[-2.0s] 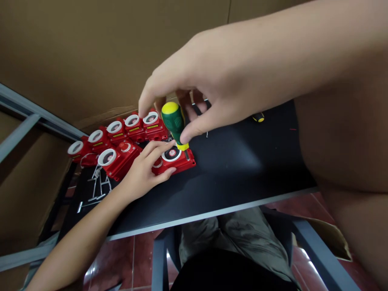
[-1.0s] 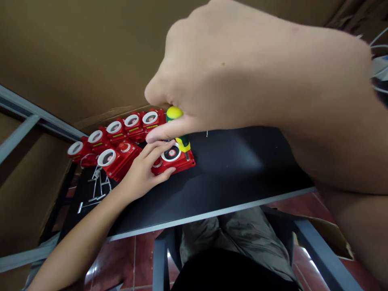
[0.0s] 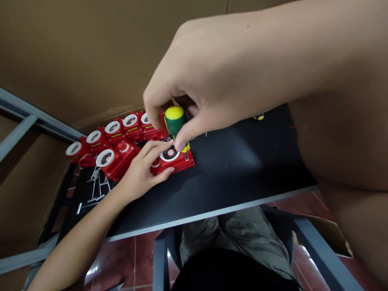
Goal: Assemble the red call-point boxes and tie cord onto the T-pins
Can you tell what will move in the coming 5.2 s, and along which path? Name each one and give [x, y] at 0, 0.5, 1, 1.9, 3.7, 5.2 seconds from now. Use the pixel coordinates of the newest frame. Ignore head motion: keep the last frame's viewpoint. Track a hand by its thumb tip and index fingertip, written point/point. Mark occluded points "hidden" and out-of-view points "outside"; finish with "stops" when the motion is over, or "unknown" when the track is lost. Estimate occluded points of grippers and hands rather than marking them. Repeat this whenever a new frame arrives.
green and yellow screwdriver: [179, 134] [177, 138] [177, 134] [172, 140] hidden [202, 147]
right hand: [175, 140]/[178, 119] [145, 146]/[175, 128] [179, 140]/[154, 127] [142, 145]/[173, 129] unknown

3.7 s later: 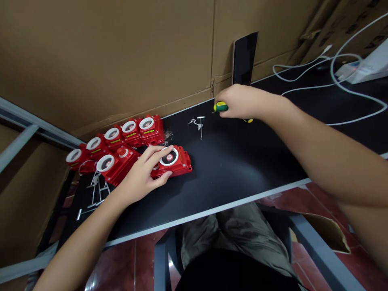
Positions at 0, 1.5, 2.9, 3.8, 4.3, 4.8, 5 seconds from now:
green and yellow screwdriver: hidden [198, 149] [193, 144] [208, 113] [178, 104] [163, 116] [164, 125]
left hand: [169, 170]/[173, 148] [171, 174]/[177, 151] [175, 179]/[175, 150] [174, 177]/[171, 156] [163, 172]/[168, 160] stops

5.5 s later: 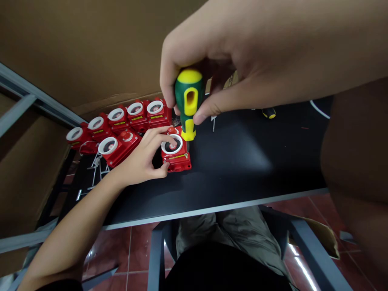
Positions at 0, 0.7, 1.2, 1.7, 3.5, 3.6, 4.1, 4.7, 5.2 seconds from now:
green and yellow screwdriver: [189, 112] [189, 115] [179, 122] [167, 131] hidden [172, 124] [179, 121] [183, 123] [177, 124]
right hand: [204, 110]/[173, 87] [205, 101]/[175, 97] unknown

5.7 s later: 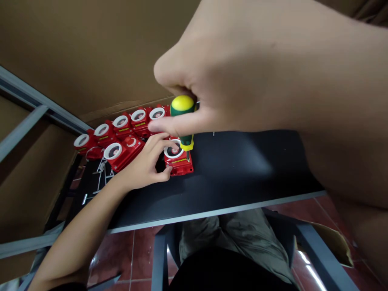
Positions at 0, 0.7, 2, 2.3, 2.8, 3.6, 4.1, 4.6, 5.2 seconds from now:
green and yellow screwdriver: [185, 128] hidden [183, 127] [179, 126] [177, 129] [179, 134] [189, 90] [231, 119] [215, 150]
left hand: [170, 167]/[175, 150] [170, 168]/[176, 148] [170, 166]/[176, 150] [170, 166]/[176, 147] [169, 167]/[176, 149] [169, 167]/[176, 149] [169, 169]/[177, 151] [178, 164]/[175, 138] [172, 167]/[174, 135]

